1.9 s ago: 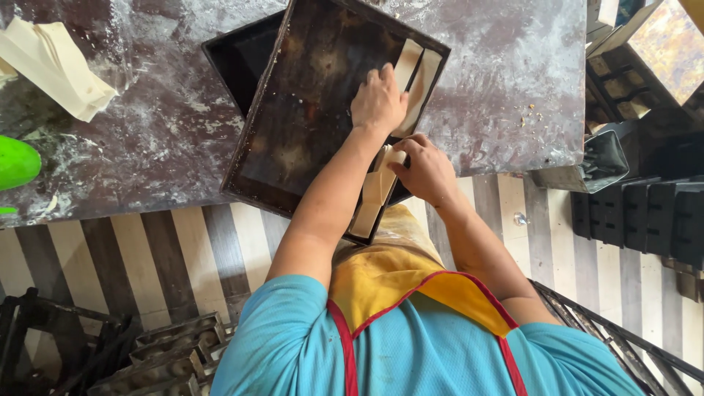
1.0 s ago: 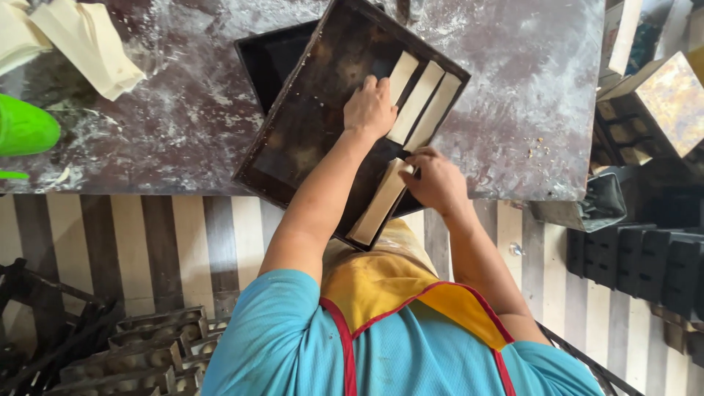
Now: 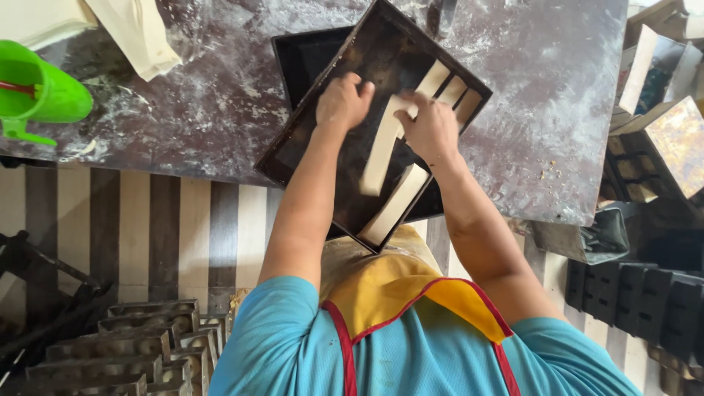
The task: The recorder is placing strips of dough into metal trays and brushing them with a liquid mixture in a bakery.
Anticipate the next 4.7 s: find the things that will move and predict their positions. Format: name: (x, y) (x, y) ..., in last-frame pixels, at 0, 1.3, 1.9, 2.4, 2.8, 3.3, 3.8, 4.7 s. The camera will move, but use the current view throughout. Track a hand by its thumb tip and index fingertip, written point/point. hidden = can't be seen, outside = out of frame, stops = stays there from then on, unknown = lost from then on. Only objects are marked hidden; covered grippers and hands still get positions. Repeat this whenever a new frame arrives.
dough strip: (384, 143) (402, 87) stops
dough strip: hidden hidden hidden (337, 68) (353, 49) (350, 63) stops
dough strip: hidden hidden hidden hidden hidden (397, 203) (383, 186) (375, 196)
left hand: (372, 90)/(357, 81) (364, 97)/(356, 81) (369, 92)/(358, 64) (338, 110)/(316, 98) (375, 94)/(351, 75) (387, 212)/(388, 182) (366, 207)/(364, 179) (349, 200)/(343, 164)
right hand: (393, 130)/(400, 112) (408, 171)/(422, 157) (402, 179)/(405, 168) (392, 117)/(405, 98) (414, 184)/(423, 170) (415, 189)/(417, 182) (414, 184)/(422, 164) (409, 178)/(416, 166)

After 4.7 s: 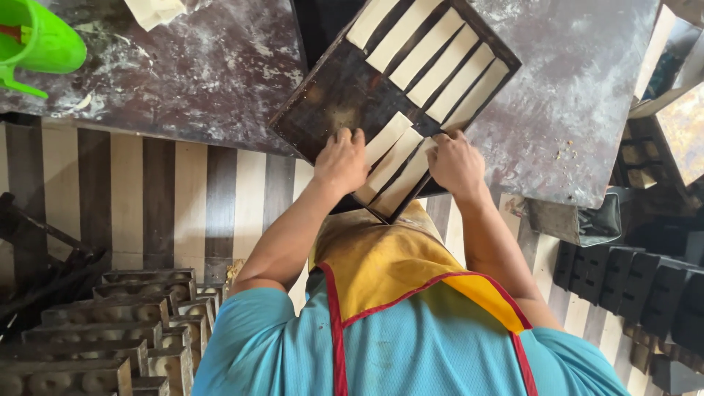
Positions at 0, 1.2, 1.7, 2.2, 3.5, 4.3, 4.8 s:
dough strip: (383, 141) (383, 137) (369, 148) stops
dough strip: hidden hidden (360, 111) (361, 124) (349, 133) stops
left hand: (364, 166)/(359, 129) (384, 184)/(383, 155) (348, 140)/(333, 113) (340, 151)/(337, 135) (319, 138)/(317, 112) (318, 153)/(297, 125) (321, 147)/(298, 129)
right hand: (428, 146)/(436, 133) (420, 168)/(422, 155) (429, 145)/(436, 129) (432, 151)/(434, 143) (424, 155)/(428, 146) (348, 92)/(341, 69) (408, 101)/(403, 82)

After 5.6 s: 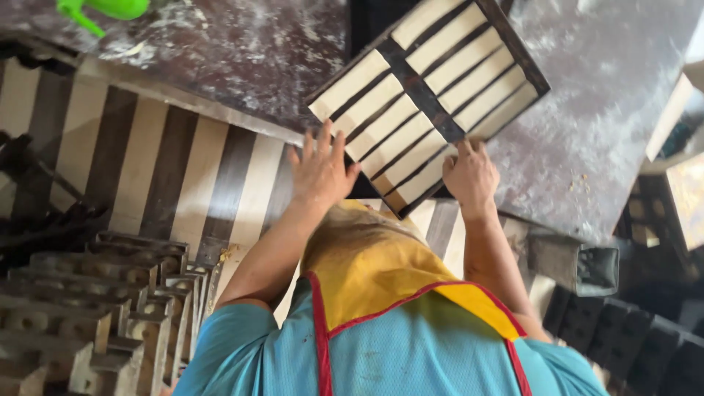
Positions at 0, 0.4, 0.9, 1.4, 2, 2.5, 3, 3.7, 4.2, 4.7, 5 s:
worn brown metal tray: (425, 97) (427, 97) (436, 100) (402, 83) (368, 63) (378, 67) (379, 66) (294, 40) stops
black metal tray: (374, 20) (374, 20) (374, 20) (462, 160) (593, 303) (577, 266) (573, 254) (420, 70) (408, 47) stops
left hand: (358, 165)/(339, 130) (353, 170)/(338, 131) (316, 96)/(327, 87) (273, 75)/(289, 66) (247, 2)/outside outside (296, 95)/(278, 55) (262, 79)/(264, 62) (206, 54)/(211, 48) (150, 20)/(158, 16) (150, 22)/(155, 18)
right hand: (449, 158)/(456, 142) (451, 161)/(477, 138) (459, 157)/(489, 153) (418, 195)/(415, 193) (507, 359)/(531, 394) (552, 278)/(579, 278) (510, 381)/outside (413, 175)/(414, 154) (360, 168)/(344, 181) outside outside

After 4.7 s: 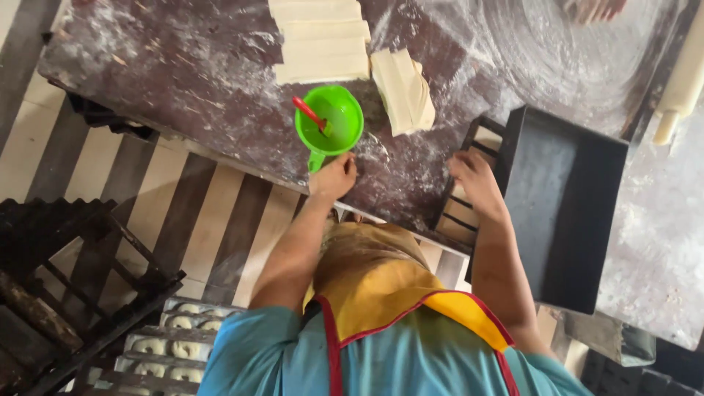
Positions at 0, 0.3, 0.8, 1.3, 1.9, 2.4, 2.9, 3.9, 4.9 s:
stack of dough strips: (403, 91) (403, 91) (403, 88) (401, 86) (403, 87) (404, 86) (404, 84) (502, 183) (612, 284)
left hand: (352, 164)/(352, 157) (351, 165)/(349, 158) (352, 162)/(346, 165) (355, 166)/(348, 162) (356, 165)/(350, 158) (357, 164)/(350, 161) (357, 161)/(351, 158) (452, 201)/(458, 175) (604, 295)/(592, 289)
right hand: (453, 162)/(450, 158) (434, 88)/(433, 97) (429, 69)/(422, 64) (418, 73)/(415, 55) (404, 65)/(412, 64) (402, 70)/(398, 51) (418, 81)/(404, 53) (516, 182)/(514, 143) (599, 260)/(597, 239)

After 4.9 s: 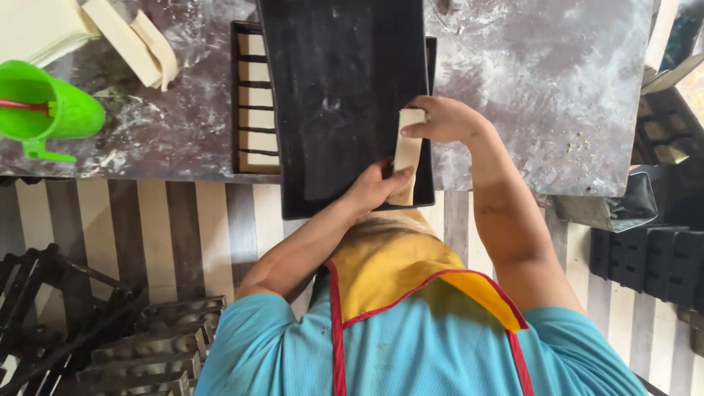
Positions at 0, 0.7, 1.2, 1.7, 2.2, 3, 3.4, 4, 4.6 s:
stack of dough strips: (407, 156) (430, 147) (426, 157) (416, 155) stops
dough strip: hidden hidden hidden hidden (387, 23) (409, 40) stops
left hand: (410, 172)/(414, 169) (426, 174)/(401, 170) (406, 131)/(390, 124) (404, 117)/(391, 113) (394, 47)/(372, 41) (393, 55)/(380, 33) (378, 52)/(362, 52) (389, 66)/(363, 47) (370, 51)/(348, 39)
right hand: (404, 133)/(407, 108) (422, 118)/(417, 104) (420, 118)/(423, 105) (424, 122)/(427, 115) (413, 75)/(418, 52) (416, 120)/(417, 112) (401, 74)/(410, 42) (410, 120)/(406, 113) (414, 120)/(412, 109)

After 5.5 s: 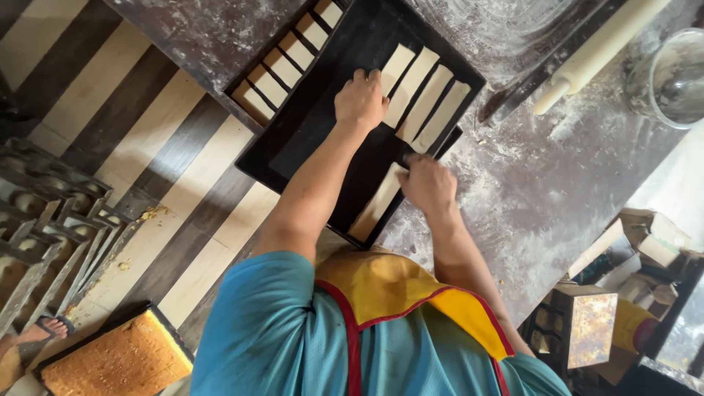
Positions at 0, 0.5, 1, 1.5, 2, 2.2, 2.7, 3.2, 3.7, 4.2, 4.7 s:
dough strip: hidden hidden (354, 74) (372, 42) (363, 58) stops
left hand: (385, 101)/(372, 76) (375, 111)/(361, 79) (354, 102)/(337, 82) (366, 78)/(351, 54) (321, 109)/(306, 93) (341, 87)/(323, 75) (365, 117)/(346, 92) (354, 138)/(331, 97) (350, 134)/(338, 115) (358, 99)/(353, 89) (358, 179)/(345, 171)
right hand: (396, 172)/(410, 156) (397, 171)/(400, 167) (383, 135)/(397, 117) (391, 177)/(395, 169) (342, 127)/(358, 104) (344, 301)/(346, 275) outside outside (370, 246)/(384, 237) (433, 233)/(432, 225) (391, 178)/(399, 164)

